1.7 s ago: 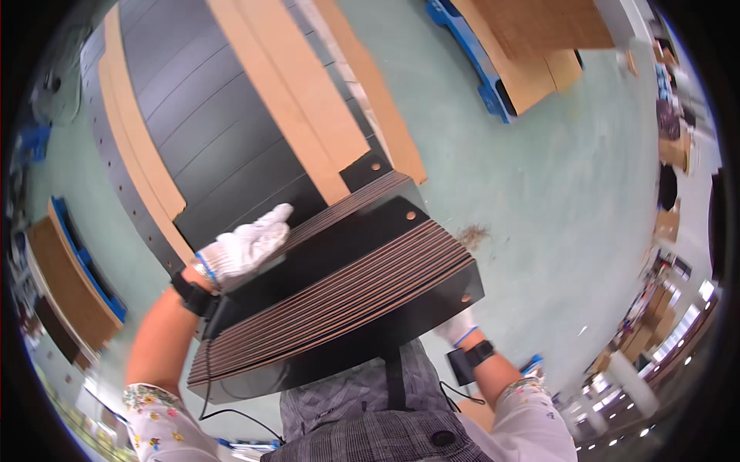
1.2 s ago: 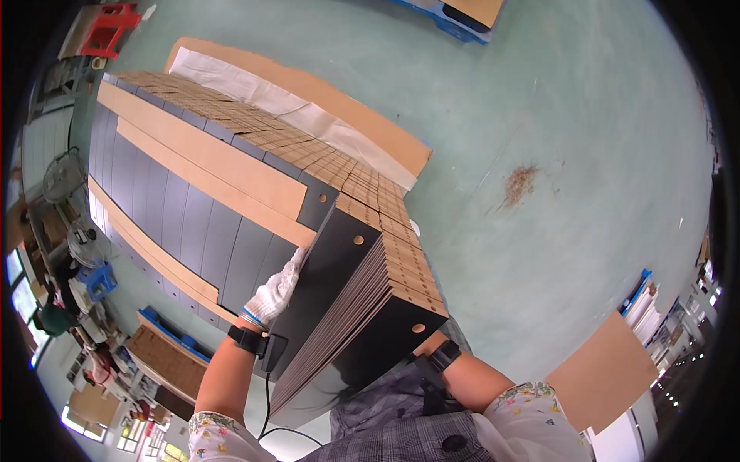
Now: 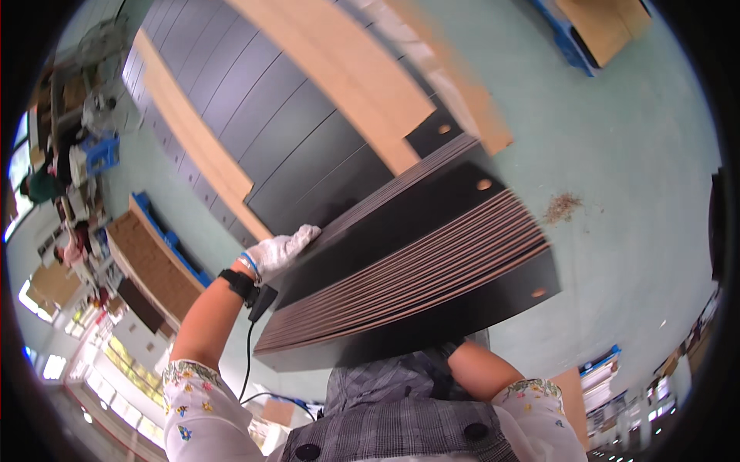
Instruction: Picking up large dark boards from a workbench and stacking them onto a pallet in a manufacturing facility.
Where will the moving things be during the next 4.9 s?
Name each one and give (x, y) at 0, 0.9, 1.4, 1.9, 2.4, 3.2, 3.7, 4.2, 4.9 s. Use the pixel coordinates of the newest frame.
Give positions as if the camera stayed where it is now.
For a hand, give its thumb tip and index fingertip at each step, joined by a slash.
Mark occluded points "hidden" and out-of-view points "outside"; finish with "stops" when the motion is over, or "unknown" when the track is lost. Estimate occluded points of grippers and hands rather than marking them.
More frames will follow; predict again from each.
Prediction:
thin bundle of long black boards: (364, 216) (383, 215) (378, 222) (375, 223) (367, 229) (361, 235) (367, 226) (362, 217) (362, 217)
left hand: (295, 232)/(314, 231) (279, 249)/(297, 242) (230, 269)/(252, 270) (247, 266)/(275, 270) (248, 266)/(282, 271) (245, 266)/(280, 269) (290, 284)/(281, 267) (229, 319)/(259, 313) (229, 330)/(228, 323)

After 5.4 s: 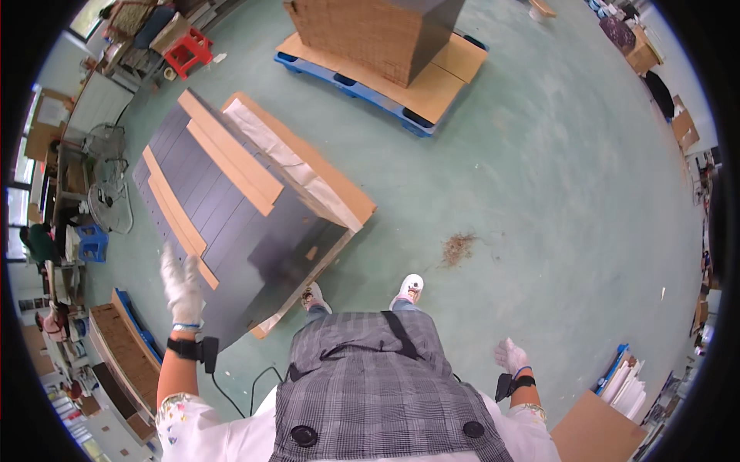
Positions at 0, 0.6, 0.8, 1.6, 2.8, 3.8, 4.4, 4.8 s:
left hand: (191, 258)/(168, 243) (435, 172)/(418, 185) (458, 105)/(438, 115) (525, 19)/(513, 25) outside outside outside outside
right hand: (508, 336)/(499, 343) (533, 282)/(522, 289) (563, 239)/(551, 246) (598, 109)/(593, 117) outside outside outside outside

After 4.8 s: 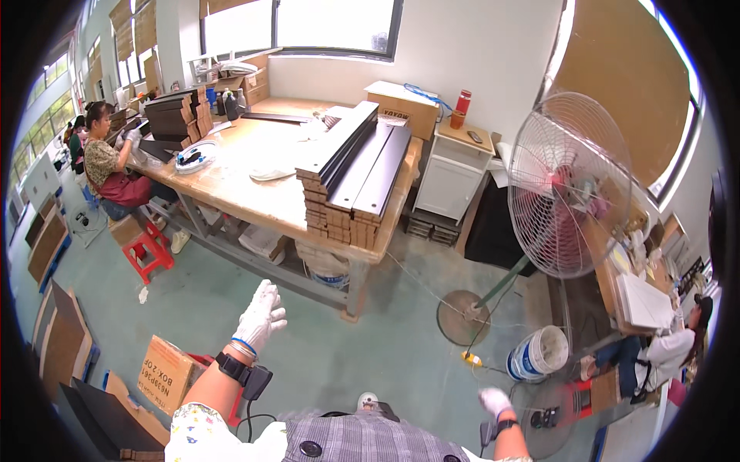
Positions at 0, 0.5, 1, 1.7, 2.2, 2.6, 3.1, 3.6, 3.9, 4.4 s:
thick bundle of long black boards: (341, 139) (341, 139) (348, 142) (342, 143) (336, 152) (328, 160) (336, 154) (364, 146) (372, 150) (375, 173)
left hand: (270, 290)/(268, 284) (293, 179)/(284, 191) (291, 187)/(282, 199) (290, 188)/(291, 199) (260, 218)/(266, 234) (253, 228)/(267, 245) (265, 224)/(265, 239) (311, 223)/(283, 228) (327, 224)/(292, 226) (298, 257)/(298, 249)
right hand: (482, 398)/(481, 398) (434, 182)/(428, 184) (389, 109)/(391, 113) (368, 105)/(370, 115) (359, 109)/(364, 125) (346, 117)/(346, 128) (360, 111)/(364, 115) (409, 117)/(396, 123) (409, 117)/(401, 120) (417, 126)/(406, 130)

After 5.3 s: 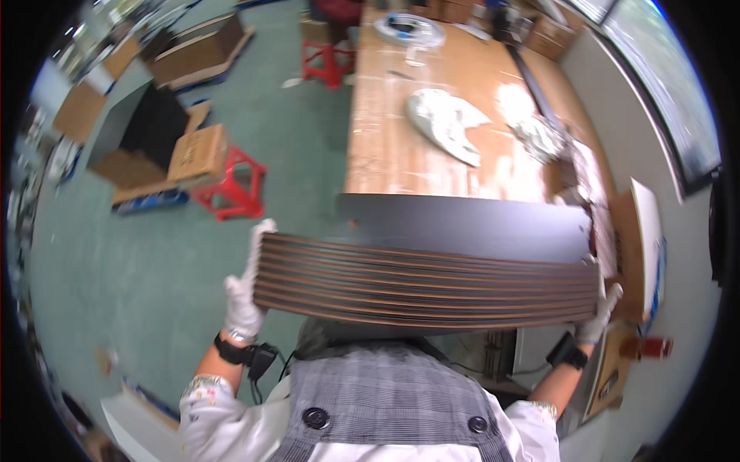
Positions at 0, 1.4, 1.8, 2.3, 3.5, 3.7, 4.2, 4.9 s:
thick bundle of long black boards: (428, 286) (405, 250) (361, 264) (191, 320) (99, 286) (89, 281) (68, 251) (59, 219)
right hand: (622, 288)/(594, 262) (577, 208)/(548, 192) (566, 201)/(538, 185) (568, 283)/(539, 234) (114, 203)/(117, 209) (103, 203)/(106, 208) (79, 196)/(81, 200) (74, 181)/(75, 185)

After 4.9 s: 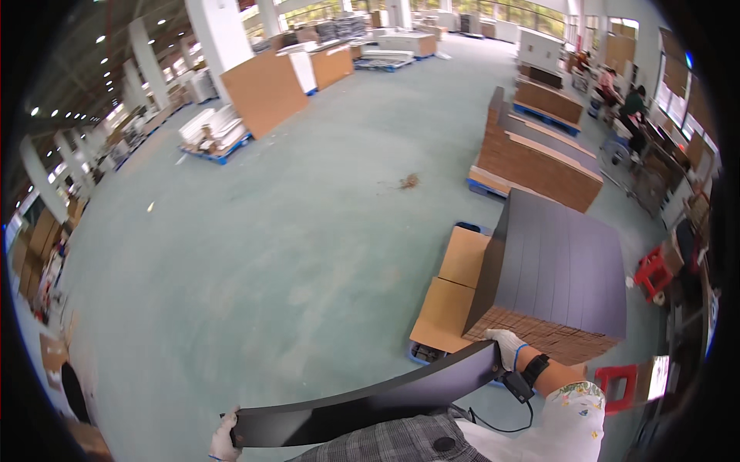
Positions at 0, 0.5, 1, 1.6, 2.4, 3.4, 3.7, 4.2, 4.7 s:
thick bundle of long black boards: (376, 407) (348, 273) (371, 184) (415, 128) (468, 87) (505, 113) (496, 115) stops
left hand: (230, 418)/(237, 410) (231, 253)/(238, 254) (303, 139)/(308, 144) (374, 85)/(376, 90) (460, 57)/(463, 62) (519, 88)/(518, 95) (513, 90)/(512, 99) stops
right hand: (487, 332)/(481, 340) (448, 231)/(444, 236) (454, 181)/(449, 186) (479, 141)/(474, 143) (499, 104)/(496, 107) (516, 125)/(513, 127) (510, 128)/(507, 130) (507, 131)/(504, 133) (505, 132)/(502, 134)

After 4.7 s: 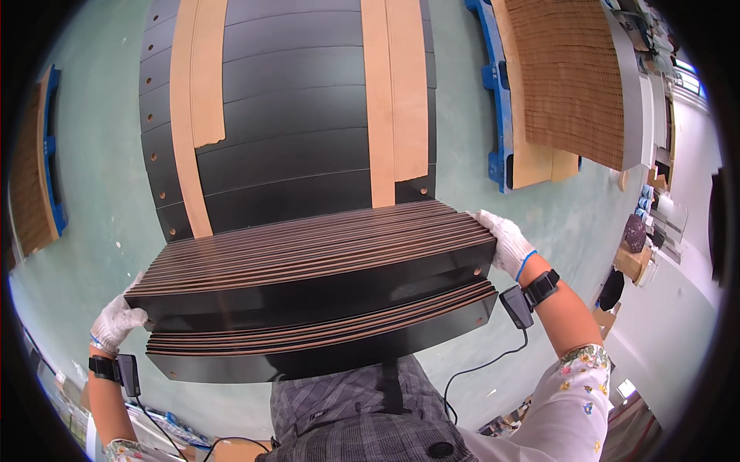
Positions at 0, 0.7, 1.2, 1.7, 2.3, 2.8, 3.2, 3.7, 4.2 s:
thick bundle of long black boards: (314, 275) (340, 267) (335, 252) (321, 243) (315, 249) (312, 266) (302, 275) stops
left hand: (145, 318)/(143, 273) (353, 276)/(343, 207) (373, 267)/(342, 214) (355, 217)/(351, 212) (334, 220)/(345, 208) (89, 211)/(112, 211) (116, 253)/(153, 265) (122, 255)/(164, 264) (119, 258)/(162, 264)
right hand: (480, 214)/(465, 216) (477, 213)/(458, 217) (551, 264)/(530, 248) (371, 308)/(359, 294) (369, 317)/(355, 303) (531, 240)/(499, 240) (509, 190)/(474, 208) unknown

